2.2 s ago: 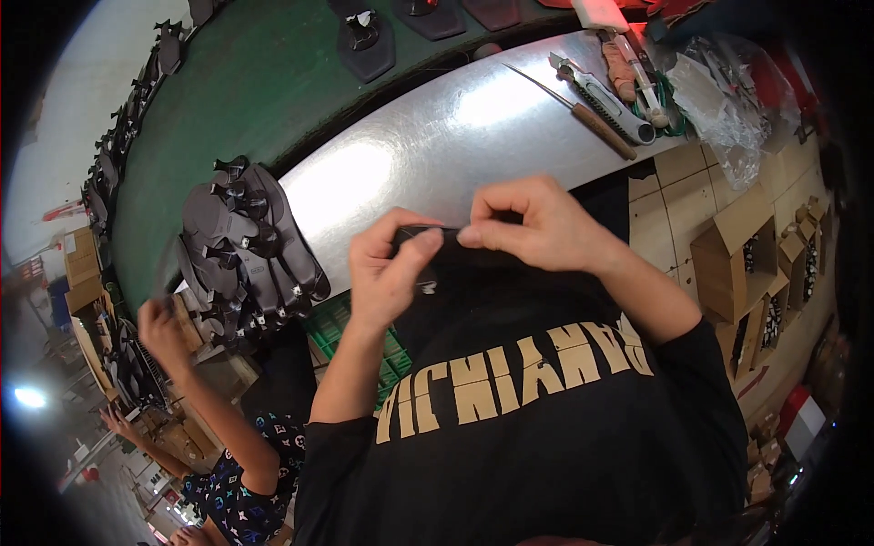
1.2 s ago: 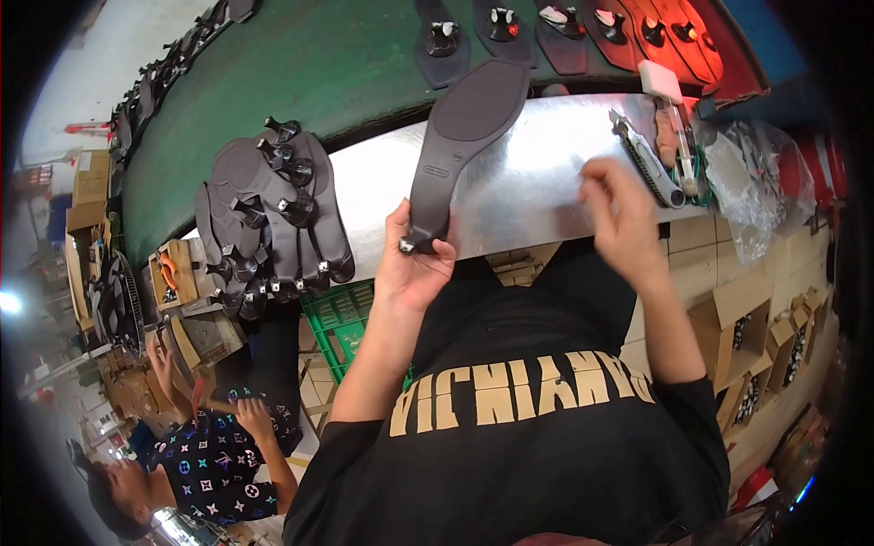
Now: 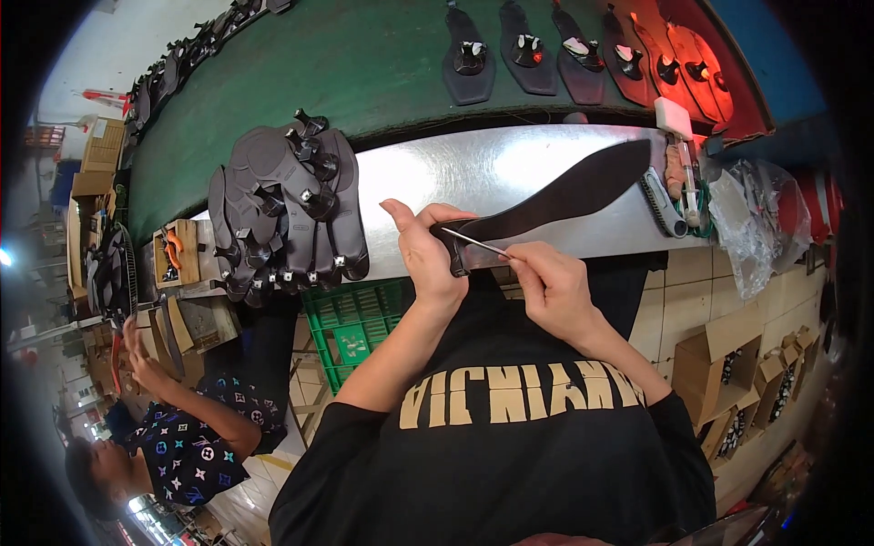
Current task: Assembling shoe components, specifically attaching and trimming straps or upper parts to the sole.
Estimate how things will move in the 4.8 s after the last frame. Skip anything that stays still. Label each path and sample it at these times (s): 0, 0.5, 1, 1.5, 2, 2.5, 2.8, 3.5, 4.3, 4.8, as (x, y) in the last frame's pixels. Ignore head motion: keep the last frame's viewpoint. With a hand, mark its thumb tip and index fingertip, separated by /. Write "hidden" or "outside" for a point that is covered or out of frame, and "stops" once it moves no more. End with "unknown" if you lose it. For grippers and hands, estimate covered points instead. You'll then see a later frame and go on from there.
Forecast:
black stiletto-heeled sole: (553, 201) (372, 141) (457, 137) (480, 145) (499, 151) (470, 159) (407, 195) (417, 187) (420, 189) (234, 180)
wooden-handled awl: (508, 255) (500, 259) (523, 233) (513, 232) (540, 221) (557, 187) (530, 275) (532, 265) (530, 268) (594, 218)
left hand: (376, 208)/(462, 225) (429, 197)/(454, 221) (420, 199)/(472, 210) (432, 198)/(479, 203) (445, 200)/(499, 207) (488, 233)/(501, 207) (501, 249)/(489, 196) (501, 263)/(493, 210) (496, 261)/(486, 214) (236, 224)/(247, 205)
right hand: (515, 266)/(510, 258) (509, 270)/(513, 268) (500, 238)/(504, 221) (503, 237)/(509, 232) (516, 225)/(517, 225) (555, 205)/(543, 178) (529, 268)/(521, 207) (532, 263)/(511, 231) (528, 262)/(504, 242) (593, 203)/(572, 190)

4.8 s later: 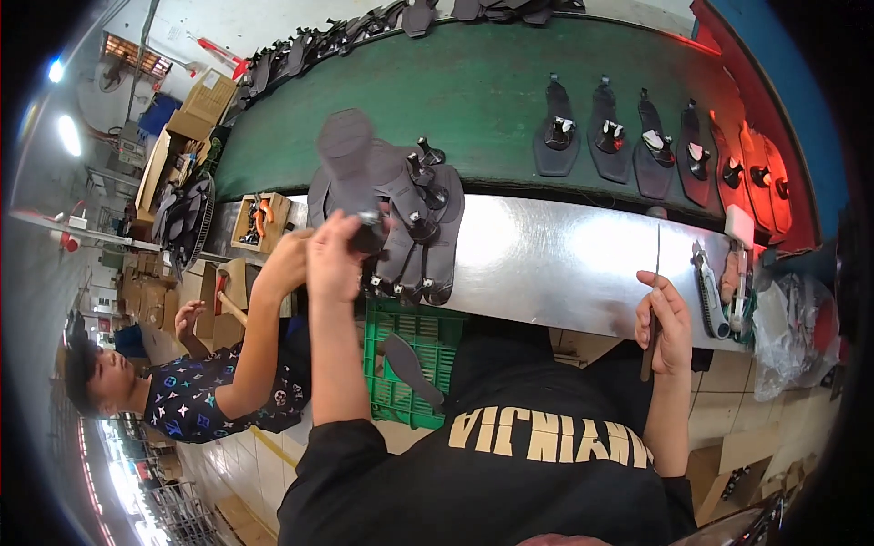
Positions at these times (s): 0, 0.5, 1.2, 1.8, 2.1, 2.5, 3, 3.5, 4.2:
black stiletto-heeled sole: (352, 177) (379, 176) stops
wooden-handled awl: (654, 303) (689, 270) (692, 279) (694, 289) stops
black stiletto-heeled sole: (557, 131) (557, 131) (598, 234) (601, 311) (592, 321) (591, 326) (596, 332) (600, 345) (603, 338)
left hand: (352, 217)/(365, 205) (512, 150)/(486, 120) (578, 226)/(580, 207) (550, 295)/(557, 268) (550, 304)/(561, 274) (550, 309)/(562, 279) (550, 317)/(564, 286) (532, 329)/(562, 302) (547, 317)/(574, 290)
right hand: (656, 290)/(642, 275) (691, 278)/(692, 255) (670, 260)/(659, 244) (605, 343)/(622, 308) (601, 350)/(615, 309) (598, 352)/(609, 314) (599, 352)/(607, 313) (596, 359)/(605, 317) (594, 345)/(600, 309)

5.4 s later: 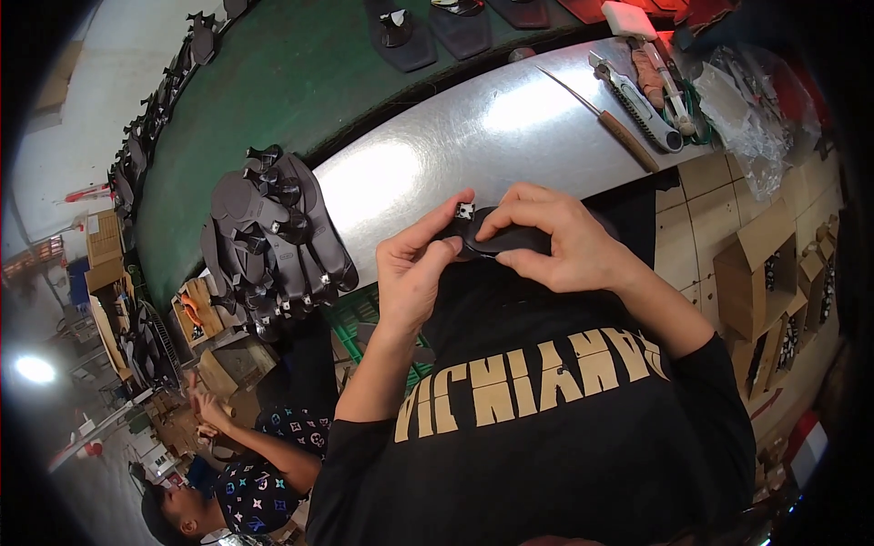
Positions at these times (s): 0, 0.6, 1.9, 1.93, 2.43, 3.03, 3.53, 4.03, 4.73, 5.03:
wooden-handled awl: (604, 117) (604, 117) (604, 117) (604, 117) (604, 117) (604, 117) (592, 112) (489, 238) (504, 222) (481, 234)
black stiletto-heeled sole: (519, 238) (519, 234) (524, 243) (525, 243) (523, 251) (508, 252) (436, 156) (465, 140) (495, 163) (500, 159)
left hand: (454, 241)/(458, 199) (455, 246)/(455, 203) (448, 232)/(465, 206) (450, 235)/(470, 213) (468, 241)/(488, 233) (462, 250)/(470, 243) (388, 219)/(400, 198) (419, 192)/(441, 190) (368, 223)/(429, 210) (336, 239)/(419, 215)
right hand: (509, 256)/(493, 238) (503, 250)/(488, 238) (511, 257)/(513, 237) (514, 251)/(519, 229) (507, 252)/(521, 242) (502, 245)/(500, 242) (580, 119)/(579, 92) (486, 245)/(464, 195) (494, 211)/(469, 210) (483, 242)/(478, 234)

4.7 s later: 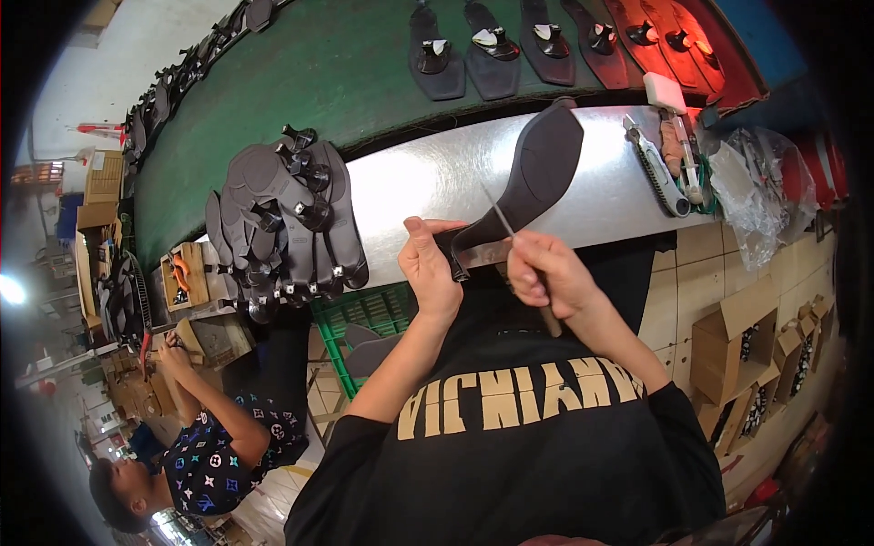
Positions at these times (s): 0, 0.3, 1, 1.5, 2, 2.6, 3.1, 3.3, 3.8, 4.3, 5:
wooden-handled awl: (523, 253) (500, 260) (493, 271) (594, 192) (614, 162) (608, 162) (613, 163) (607, 171) (538, 241) (547, 249) (536, 250)
black stiletto-heeled sole: (522, 198) (530, 195) (425, 159) (226, 173) (257, 188) stops
black block-heeled sole: hidden hidden hidden (367, 357) (367, 357) (366, 374) (431, 222) (493, 193) (547, 277) (530, 282) (513, 287)
black block-heeled sole: hidden hidden hidden (381, 343) (381, 343) (384, 375) (451, 228) (505, 205) (511, 174) stops
left hand: (402, 226)/(457, 228) (373, 233)/(448, 230) (423, 202)/(450, 217) (217, 230)/(225, 214) (382, 349)/(370, 321) (362, 402)/(354, 382) (430, 222)/(428, 216) (470, 197)/(471, 208) (427, 180)/(379, 139) (453, 185)/(452, 156) (438, 172)/(438, 144)
right hand: (517, 240)/(493, 236) (502, 267)/(499, 259) (490, 272)/(495, 273) (588, 184)/(579, 168) (617, 166)/(610, 146) (614, 171)/(605, 150) (615, 168)/(611, 146) (605, 175)/(599, 155) (510, 261)/(504, 259) (519, 267)/(508, 264) (508, 272)/(496, 264)

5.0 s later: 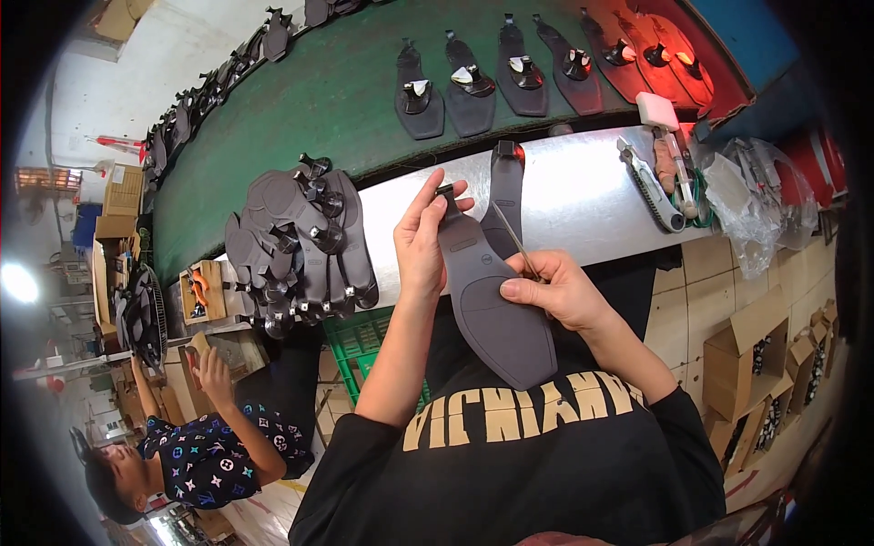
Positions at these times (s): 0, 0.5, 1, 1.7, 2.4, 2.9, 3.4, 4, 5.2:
wooden-handled awl: (530, 268) (523, 267) (516, 297) (515, 231) (517, 231) (522, 230) (519, 227) (524, 233) (533, 241)
black block-heeled sole: (488, 291) (471, 285) (462, 287) (535, 297) (539, 293) (557, 293) (555, 283) (548, 286) (565, 297)
left hand: (441, 198)/(441, 172) (424, 188)/(428, 162) (448, 219)/(462, 198) (480, 252)/(471, 200) (485, 257)/(472, 196) (485, 262)/(475, 201) (480, 256)/(468, 196) (478, 260)/(469, 200) (491, 272)/(485, 211)
right hand: (504, 289)/(494, 283) (496, 288)/(492, 281) (491, 312)/(490, 303) (490, 239)/(477, 228) (492, 237)/(477, 225) (491, 243)/(477, 225) (490, 237)/(475, 223) (495, 244)/(479, 229) (500, 251)/(495, 239)

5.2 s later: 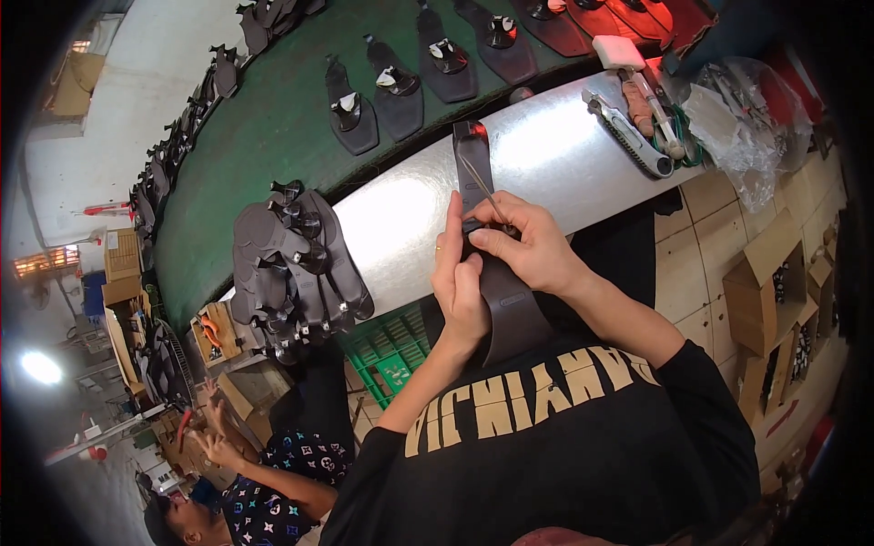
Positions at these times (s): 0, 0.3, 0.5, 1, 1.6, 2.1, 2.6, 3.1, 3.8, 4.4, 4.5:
wooden-handled awl: (505, 221) (502, 216) (524, 190) (498, 223) (500, 244) (504, 251) (521, 246) (572, 140) (576, 150) stops
black block-heeled sole: (507, 300) (492, 295) (476, 291) (467, 292) (475, 300) (472, 306) (471, 308) (491, 320) (448, 321) (465, 321) (465, 321)
silver and black utility knife: (627, 135) (627, 135) (627, 135) (627, 135) (627, 135) (627, 135) (627, 135) (627, 135) (520, 259) (506, 294) (507, 294)
left hand: (469, 262)/(451, 200) (458, 247)/(455, 200) (444, 240)/(452, 202) (424, 232)/(444, 209) (423, 235)/(474, 236) (423, 235)/(478, 238) (432, 240)/(468, 220) (506, 361)/(504, 259) (460, 318)/(459, 291) (479, 333)/(473, 306) (480, 332)/(473, 306)
right hand: (475, 238)/(469, 226) (482, 226)/(466, 214) (508, 198)/(493, 178) (490, 227)/(462, 202) (517, 257)/(477, 227) (528, 262)/(484, 235) (525, 252)/(492, 213) (561, 134)/(559, 116) (521, 275)/(491, 237) (503, 307)/(473, 273) (503, 306)/(474, 274)

